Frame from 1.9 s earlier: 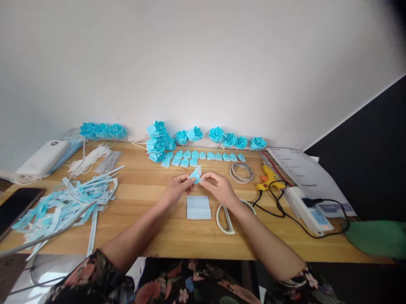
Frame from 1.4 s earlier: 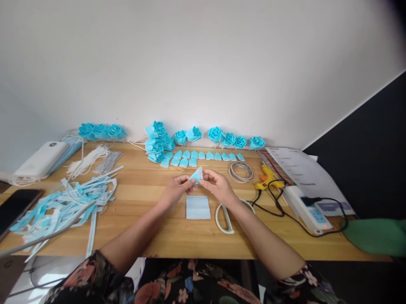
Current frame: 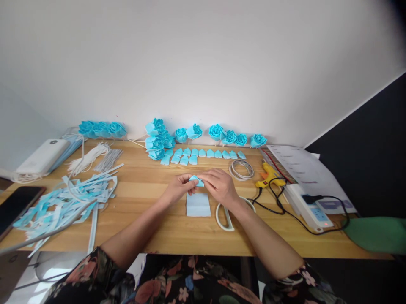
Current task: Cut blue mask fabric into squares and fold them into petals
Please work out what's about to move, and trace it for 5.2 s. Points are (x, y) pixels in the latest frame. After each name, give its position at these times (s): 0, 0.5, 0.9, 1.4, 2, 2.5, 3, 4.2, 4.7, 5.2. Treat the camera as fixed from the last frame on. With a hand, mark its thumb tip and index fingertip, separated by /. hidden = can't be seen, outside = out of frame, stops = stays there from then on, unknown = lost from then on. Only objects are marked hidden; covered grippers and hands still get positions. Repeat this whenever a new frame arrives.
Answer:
right hand: (204, 179)/(195, 178) (204, 179)/(194, 177) (207, 170)/(199, 176) (201, 179)/(202, 181) (203, 175)/(201, 176) (201, 179)/(203, 182) (202, 180)/(205, 183) (222, 187)/(217, 187) (216, 191)/(212, 188) (217, 185)/(216, 187)

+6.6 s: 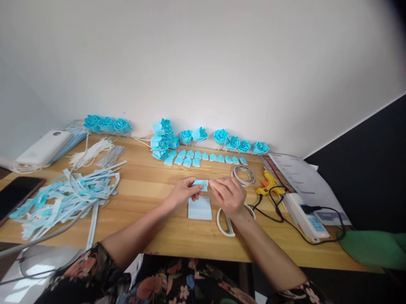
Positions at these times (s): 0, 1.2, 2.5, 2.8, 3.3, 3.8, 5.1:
right hand: (213, 186)/(209, 183) (209, 186)/(204, 185) (211, 185)/(207, 174) (212, 185)/(207, 174) (224, 177)/(220, 167) (222, 195)/(219, 194) (212, 180)/(209, 179)

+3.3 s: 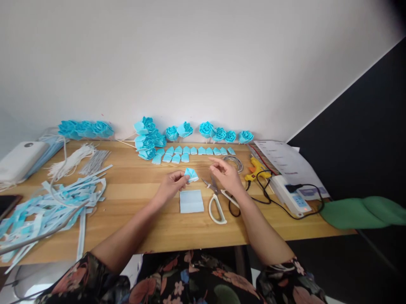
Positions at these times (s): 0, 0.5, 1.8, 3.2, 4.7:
right hand: (211, 168)/(207, 160) (212, 186)/(209, 186) (199, 173)/(196, 172) (206, 167)/(201, 160) (196, 177)/(193, 165)

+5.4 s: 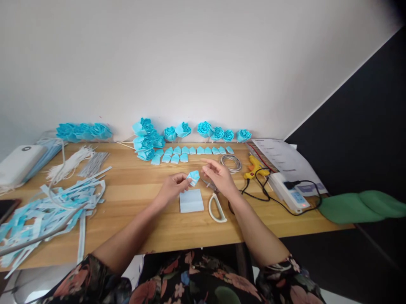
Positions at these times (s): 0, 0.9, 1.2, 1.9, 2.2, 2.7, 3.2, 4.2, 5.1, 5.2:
right hand: (204, 168)/(200, 160) (212, 182)/(209, 184) (216, 171)/(213, 173) (205, 177)/(198, 174) (204, 177)/(198, 174) (202, 178)/(196, 176) (202, 178)/(195, 176) (196, 184)/(192, 168) (200, 176)/(196, 166) (201, 175)/(196, 166)

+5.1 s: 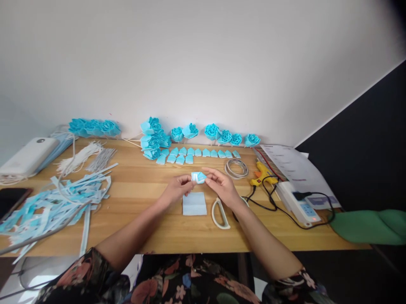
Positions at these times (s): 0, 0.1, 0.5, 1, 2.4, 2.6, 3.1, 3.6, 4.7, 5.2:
blue mask fabric petal: (199, 177) (199, 178) (200, 182) (202, 187) (203, 190) (203, 190) (200, 184) (202, 179) (198, 180) (204, 169)
left hand: (199, 182)/(192, 188) (199, 183)/(192, 189) (201, 184)/(194, 189) (202, 189)/(196, 192) (201, 187)/(197, 191) (200, 187)/(196, 191) (198, 182)/(194, 186) (200, 184)/(195, 189) (201, 184)/(195, 189) (192, 174)/(197, 184)
right hand: (205, 179)/(201, 169) (206, 179)/(201, 169) (204, 181)/(199, 170) (203, 182)/(198, 174) (203, 182)/(197, 174) (203, 182)/(197, 172) (203, 182)/(198, 168) (202, 184)/(199, 168) (210, 176)/(206, 163) (207, 170)/(208, 171)

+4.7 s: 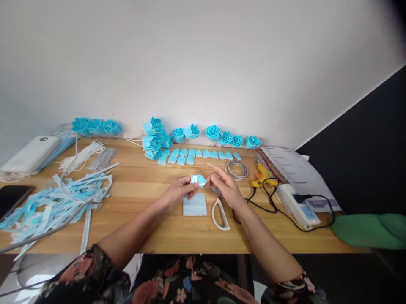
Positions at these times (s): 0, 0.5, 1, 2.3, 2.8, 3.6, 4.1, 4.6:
blue mask fabric petal: (199, 181) (205, 170) (199, 161) stops
thin white tape roll: (237, 170) (237, 170) (237, 170) (238, 171) (226, 184) (212, 177) (212, 178) (200, 162)
left hand: (202, 184)/(196, 190) (193, 175)/(197, 185) (189, 173)/(191, 178) (193, 175)/(193, 182) (215, 178)/(219, 176) (204, 179)/(205, 186) (203, 178)/(205, 188) (190, 161)/(198, 171)
right hand: (211, 177)/(206, 163) (207, 170)/(208, 171) (202, 162)/(202, 155) (239, 173)/(239, 178) (229, 173)/(230, 183) (217, 172)/(210, 172) (217, 173)/(209, 172) (224, 185)/(221, 179)

